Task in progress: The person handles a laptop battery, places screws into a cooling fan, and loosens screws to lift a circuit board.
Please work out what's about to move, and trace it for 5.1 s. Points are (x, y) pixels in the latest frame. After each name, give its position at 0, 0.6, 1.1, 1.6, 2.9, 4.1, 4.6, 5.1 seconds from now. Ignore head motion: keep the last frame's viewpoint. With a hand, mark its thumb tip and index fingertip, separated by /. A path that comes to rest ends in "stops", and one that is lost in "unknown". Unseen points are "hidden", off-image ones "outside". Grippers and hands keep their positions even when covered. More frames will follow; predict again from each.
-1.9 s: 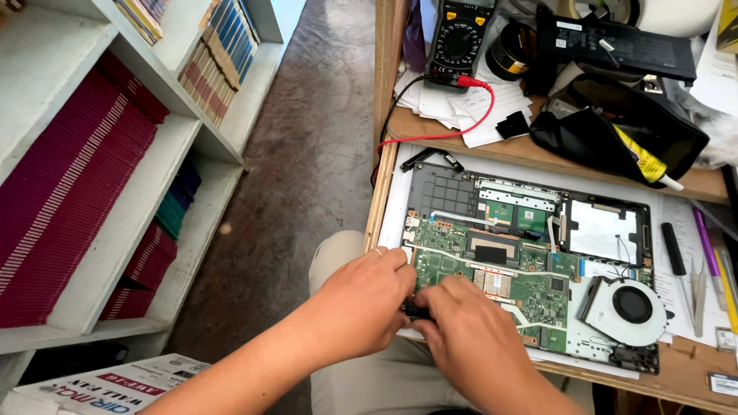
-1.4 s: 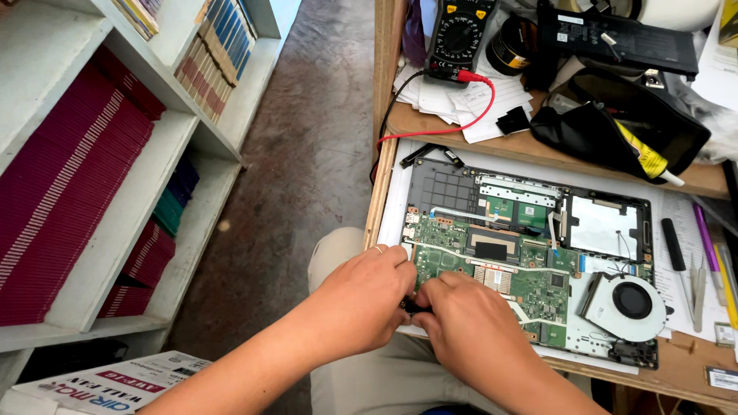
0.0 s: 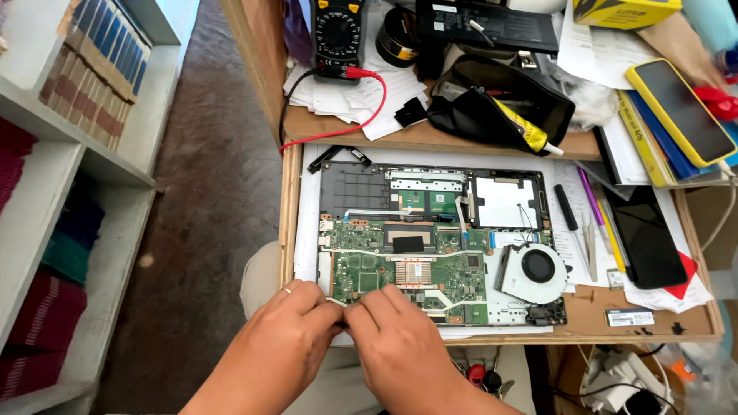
left hand: (336, 324)/(332, 330) (333, 325)/(326, 339) (335, 323)/(327, 344) (315, 302)/(327, 293) (334, 301)/(329, 312) (332, 304)/(345, 285) (326, 305)/(337, 281) (328, 306)/(339, 286)
right hand: (362, 317)/(359, 330) (361, 320)/(361, 335) (360, 326)/(360, 336) (463, 297)/(454, 288) (488, 302)/(478, 270) (508, 306)/(491, 277) stops

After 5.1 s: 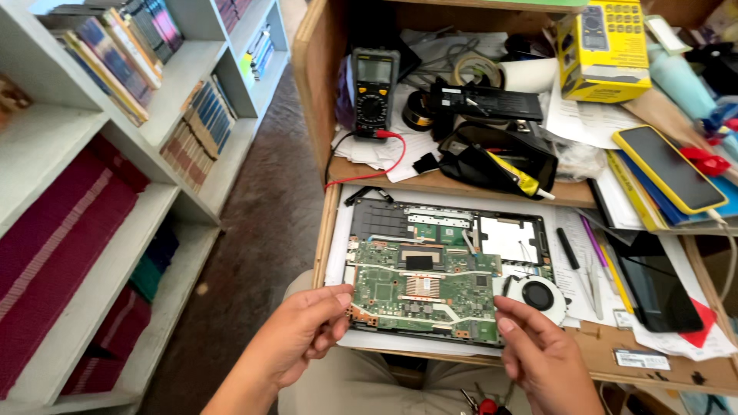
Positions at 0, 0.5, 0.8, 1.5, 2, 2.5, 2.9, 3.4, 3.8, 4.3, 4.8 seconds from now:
left hand: (346, 300)/(358, 292) (430, 267)/(472, 240) (441, 249)/(493, 232) (408, 227)/(442, 215) (327, 228)/(355, 198) (306, 282)/(326, 259) (322, 323)/(332, 296) (332, 325)/(341, 306) (332, 325)/(340, 305) (413, 341)/(417, 329) (435, 335)/(436, 343)
right hand: (503, 321)/(495, 302) (498, 316)/(491, 300) (498, 314)/(491, 302) (495, 311)/(493, 296) (497, 311)/(496, 295) (499, 306)/(496, 292) (493, 311)/(492, 295) (496, 310)/(492, 295) (493, 309)/(492, 290) (487, 312)/(485, 292) (484, 313)/(482, 296)

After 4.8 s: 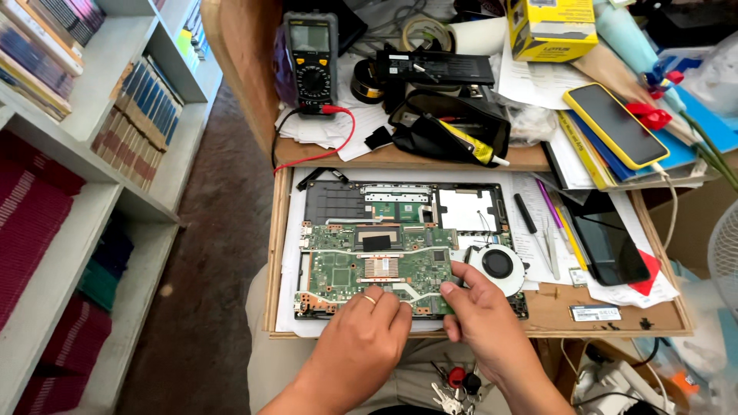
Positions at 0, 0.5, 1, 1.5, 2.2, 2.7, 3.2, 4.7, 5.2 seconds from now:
green laptop motherboard: (377, 266) (379, 267) (380, 269) (384, 269) (391, 280) (386, 280) stops
left hand: (394, 313)/(396, 321) (402, 319)/(405, 308) (402, 324)/(408, 315) (392, 329)/(382, 319) (399, 324)/(409, 331) (396, 321)/(397, 333) (397, 317)/(398, 332) (408, 323)/(412, 336) (402, 318)/(404, 337)
right hand: (445, 284)/(444, 267) (443, 285)/(439, 271) (443, 286)/(440, 273) (450, 288)/(452, 271) (456, 303)/(449, 283) (455, 309)/(460, 285) (451, 304)/(457, 283) (447, 303)/(449, 285) (446, 304)/(451, 285)

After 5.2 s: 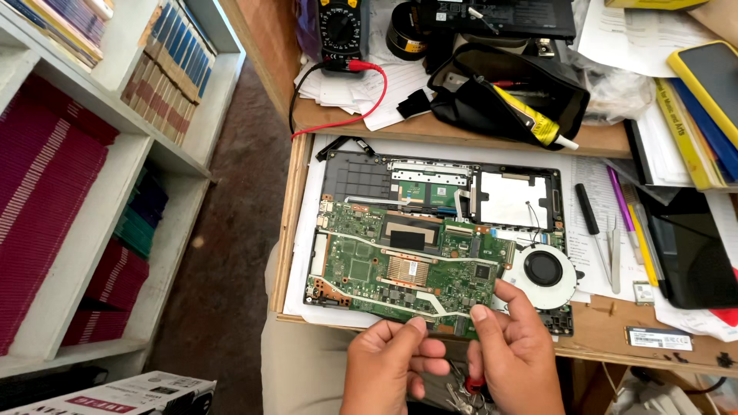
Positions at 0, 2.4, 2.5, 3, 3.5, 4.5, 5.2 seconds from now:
metal tweezers: (613, 256) hidden hidden hidden (460, 335) (477, 339) (471, 338)
left hand: (423, 319)/(422, 340) (401, 321)/(410, 341) (406, 321)/(416, 340) (412, 323)/(415, 345) stops
right hand: (476, 311)/(484, 287) (611, 238)/(617, 225) (612, 237)/(616, 233) (488, 346)/(478, 321) (464, 340)/(460, 334) (462, 331)/(457, 333) (461, 332)/(456, 333)

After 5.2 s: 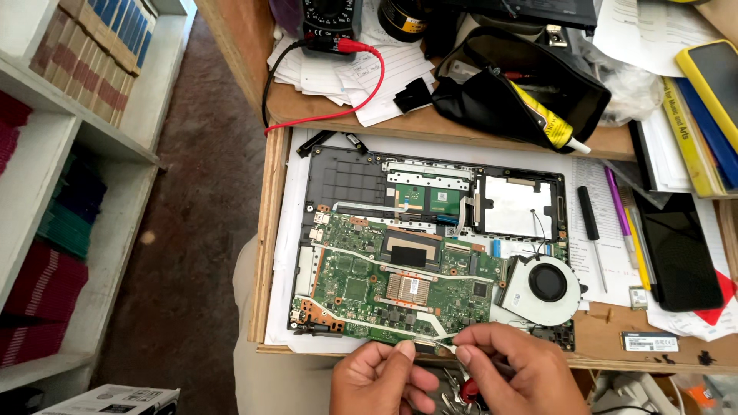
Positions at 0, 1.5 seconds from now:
metal tweezers: (473, 356) (443, 358)
right hand: (464, 351)/(457, 351) (450, 362)/(452, 360)

